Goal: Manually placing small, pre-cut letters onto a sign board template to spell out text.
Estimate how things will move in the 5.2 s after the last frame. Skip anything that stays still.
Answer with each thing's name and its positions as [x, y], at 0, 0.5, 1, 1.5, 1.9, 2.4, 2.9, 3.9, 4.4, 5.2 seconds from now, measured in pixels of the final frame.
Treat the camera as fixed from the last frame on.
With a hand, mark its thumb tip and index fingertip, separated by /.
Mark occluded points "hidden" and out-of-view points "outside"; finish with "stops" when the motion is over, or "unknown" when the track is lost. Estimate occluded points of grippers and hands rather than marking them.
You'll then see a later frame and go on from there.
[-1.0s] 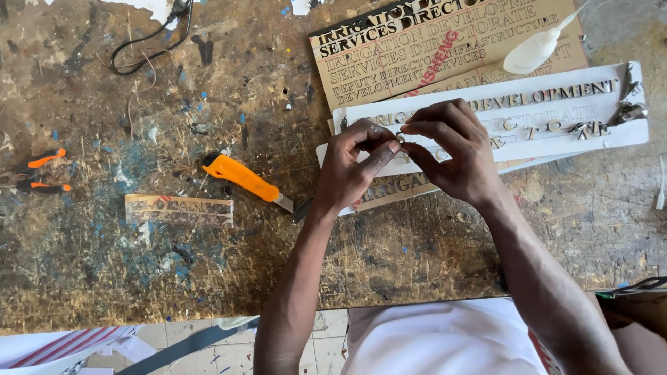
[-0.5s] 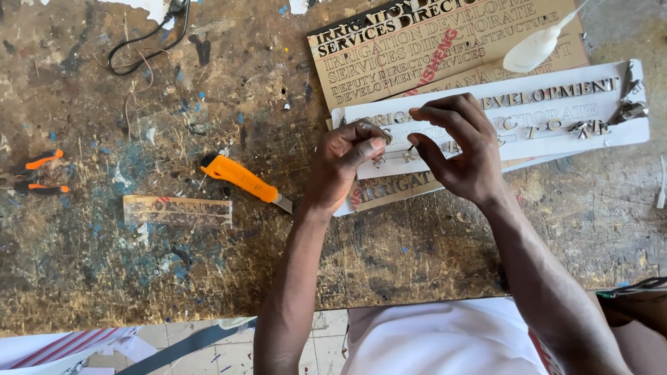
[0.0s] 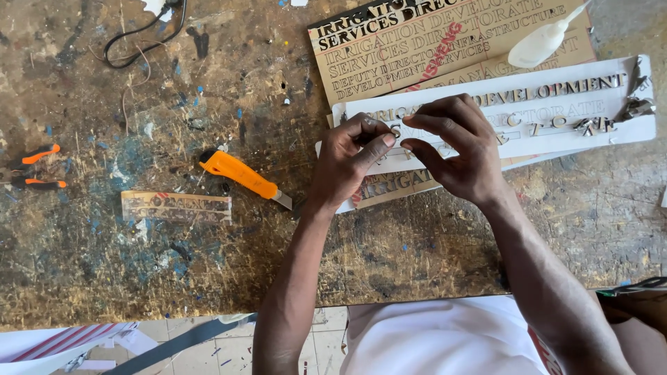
small cut-out letter S: [395, 132] [401, 136] [400, 133] [380, 134] [372, 134] stops
left hand: [394, 140]/[395, 138] [401, 142]/[401, 139] [363, 124]/[366, 121] [366, 130]/[369, 128] [368, 133]/[367, 130] [371, 133]/[369, 131] [369, 139]/[370, 136] stops
right hand: [404, 137]/[404, 122] [404, 137]/[405, 127] [405, 134]/[403, 123] [390, 135]/[381, 125] [379, 134]/[373, 124] [386, 137]/[380, 129] stops

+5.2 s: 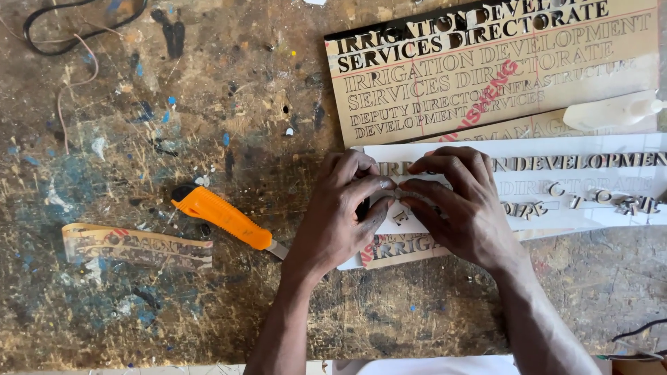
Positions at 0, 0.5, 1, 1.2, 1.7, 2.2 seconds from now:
small cut-out letter S: [397, 192] [397, 191] [397, 190] [396, 190] [398, 192] [409, 199]
left hand: [390, 201]/[390, 191] [387, 198]/[389, 192] [392, 198]/[389, 185] [392, 199]/[388, 184] [395, 198]/[392, 184] [407, 217]/[394, 199]
right hand: [407, 198]/[403, 187] [408, 196]/[402, 186] [406, 200]/[403, 184] [406, 201]/[405, 185] [404, 204]/[405, 188] [413, 204]/[419, 191]

